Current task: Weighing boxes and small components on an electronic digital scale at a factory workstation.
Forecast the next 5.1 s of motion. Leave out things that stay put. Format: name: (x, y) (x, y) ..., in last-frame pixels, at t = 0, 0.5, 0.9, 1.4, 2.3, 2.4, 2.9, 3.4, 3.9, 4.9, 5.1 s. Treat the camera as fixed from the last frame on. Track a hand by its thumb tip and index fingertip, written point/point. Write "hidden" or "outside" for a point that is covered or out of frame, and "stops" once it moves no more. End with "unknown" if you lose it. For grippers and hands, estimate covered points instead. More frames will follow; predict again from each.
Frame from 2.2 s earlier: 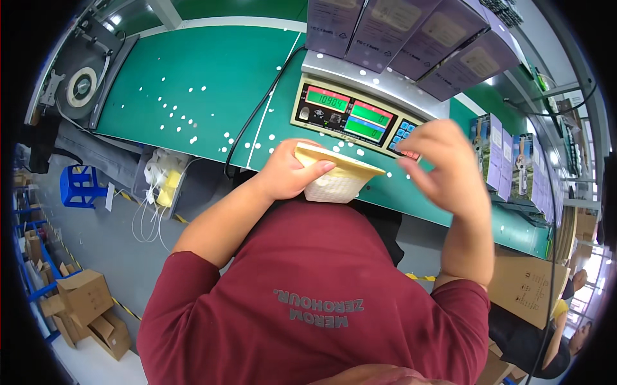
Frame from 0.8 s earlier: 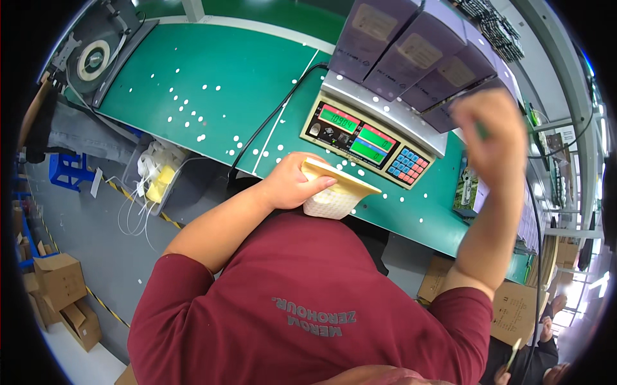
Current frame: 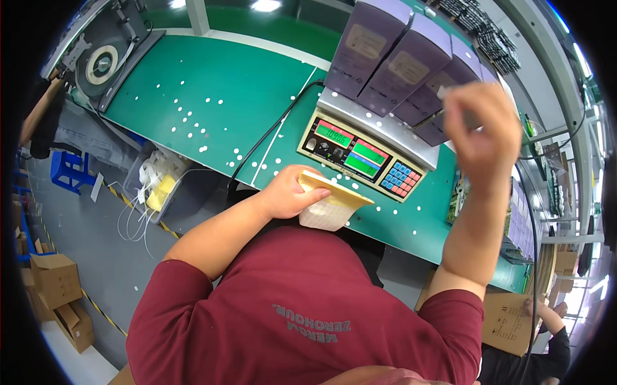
yellow sticker sheet: (333, 200) (337, 198) (331, 198) (333, 199) (306, 93) (320, 85) (353, 113) (353, 172) (446, 238) (388, 244) (368, 234)
pair of purple boxes: (443, 96) (443, 96) (443, 96) (443, 96) (443, 96) (443, 96) (481, 124) (470, 121) (515, 213) (497, 204) (496, 198)
left hand: (326, 193)/(325, 188) (327, 189)/(328, 184) (328, 192)/(328, 187) (330, 192)/(330, 186) (299, 73)/(296, 53) (316, 62)/(314, 46) (353, 91)/(354, 85) (340, 163)/(348, 129) (446, 230)/(472, 187) (383, 239)/(398, 226) (362, 228)/(365, 226)
right hand: (449, 102)/(452, 98) (456, 58)/(456, 53) (373, 197)/(374, 191) (439, 54)/(440, 48) (446, 128)/(485, 122) (438, 114)/(472, 106) (484, 120)/(520, 102) (471, 110)/(479, 63) (532, 206)/(530, 159) (473, 221)/(495, 214) (479, 211)/(497, 205)

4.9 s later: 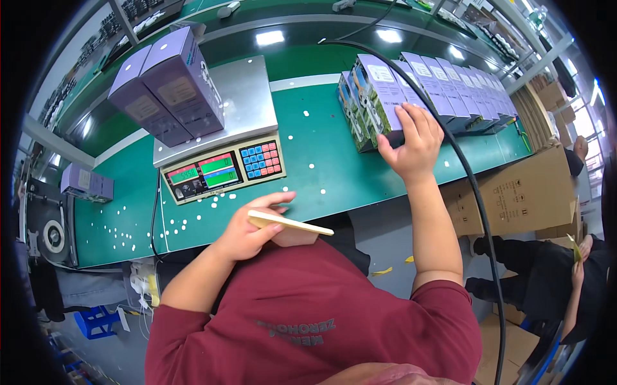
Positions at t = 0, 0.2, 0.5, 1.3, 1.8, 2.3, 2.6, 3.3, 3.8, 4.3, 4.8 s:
yellow sticker sheet: (291, 228) (268, 231) (182, 178) (378, 132) (321, 194) (274, 221) (273, 223) (284, 220) (260, 225) (256, 234) (253, 235)
pair of purple boxes: (169, 89) (169, 89) (169, 89) (365, 42) (412, 60) (417, 64) (453, 70) (431, 91) hidden hidden hidden
left hand: (281, 227)/(291, 204) (255, 231)/(262, 226) (162, 176)/(144, 146) (375, 100)/(381, 94) (311, 184)/(321, 160) (261, 207)/(268, 192) (261, 209)/(268, 195) (274, 223)/(279, 217) (237, 230)/(240, 219) (217, 211)/(215, 201) (219, 197)/(220, 193)
right hand: (384, 134)/(401, 108) (383, 119)/(397, 96) (335, 149)/(336, 121) (388, 53)/(403, 20) (405, 98)/(435, 71) (418, 94)/(443, 74) (457, 95)/(475, 80) (381, 175)/(379, 170) (282, 222)/(281, 220) (275, 231)/(273, 231) (274, 234)/(273, 233)

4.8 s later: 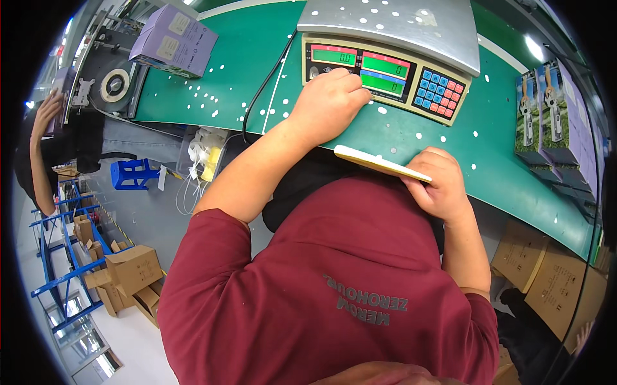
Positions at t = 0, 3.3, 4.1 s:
left hand: (360, 102)/(364, 99) (342, 115)/(349, 105) (352, 110)/(350, 104)

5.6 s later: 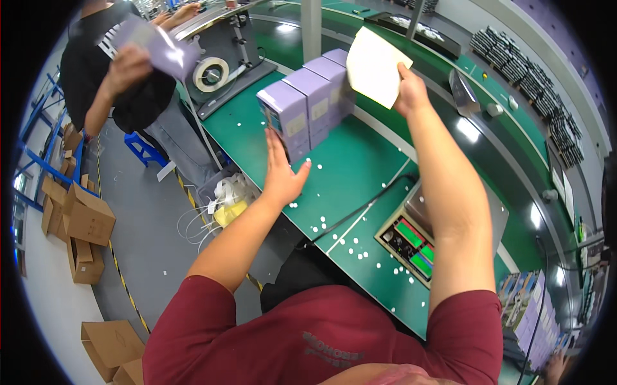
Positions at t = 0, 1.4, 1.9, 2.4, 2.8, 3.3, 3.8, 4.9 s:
yellow sticker sheet: (376, 67) (527, 229) (417, 292) (402, 288) (410, 290) (404, 286) (414, 284) (406, 293)
row of four purple boxes: (310, 101) (490, 198) (492, 212) stops
left hand: (307, 162)/(270, 130) (447, 205)/(450, 149) (388, 291)/(410, 247) (386, 276)/(392, 276) (389, 279)/(399, 282) (385, 279)/(392, 277) (393, 275)/(399, 275) (386, 286)/(396, 285)
right hand: (396, 62)/(382, 61) (545, 263)/(543, 238) (435, 310)/(431, 295) (432, 302)/(438, 297) (446, 297)/(448, 296) (566, 223)/(567, 221) (485, 298)/(490, 293) (442, 310)/(442, 307)

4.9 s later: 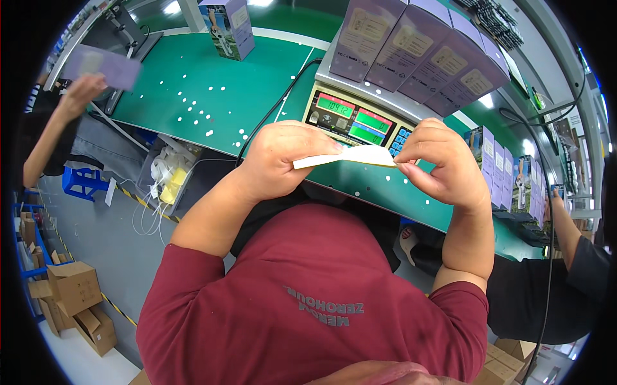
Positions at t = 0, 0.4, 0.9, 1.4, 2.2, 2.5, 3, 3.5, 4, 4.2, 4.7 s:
yellow sticker sheet: (352, 157) (351, 154) (350, 161) (345, 157) (369, 174) (368, 175) (372, 174) (369, 176) (371, 174) (374, 172) (385, 165)
left hand: (326, 159)/(335, 151) (327, 157)/(335, 150) (322, 164)/(331, 157) (318, 157)/(322, 146) (363, 178)/(353, 172) (371, 178)/(363, 171) (372, 174)/(364, 166) (366, 173)/(360, 164) (364, 178)/(354, 166) (360, 174)/(350, 166) (360, 163)/(351, 158)
right hand: (406, 165)/(403, 160) (402, 161)/(402, 158) (486, 27)/(488, 24) (439, 115)/(436, 103) (379, 171)/(384, 165) (380, 168)/(385, 164) (382, 165)/(386, 165) (384, 165)/(390, 167) (398, 161)/(400, 164) (405, 161)/(406, 162) (425, 155)/(424, 154)

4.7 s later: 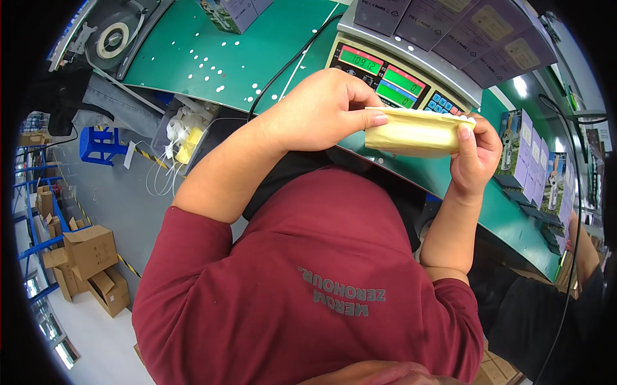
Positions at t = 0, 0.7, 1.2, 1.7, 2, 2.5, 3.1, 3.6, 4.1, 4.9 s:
yellow sticker sheet: (415, 132) (404, 137) (399, 140) (409, 131) (409, 128) (390, 116) (333, 93) hidden hidden (35, 249)
left hand: (385, 125)/(375, 119) (397, 135)/(389, 128) (386, 135)/(378, 126) (382, 120)/(376, 117) (386, 112)/(388, 114) (356, 106)/(355, 109) (284, 92)/(283, 89) unknown
right hand: (461, 127)/(459, 126) (424, 129)/(426, 131) (430, 130)/(431, 129) (450, 128)/(447, 126) (453, 128)/(449, 120) (552, 255)/(570, 217) unknown

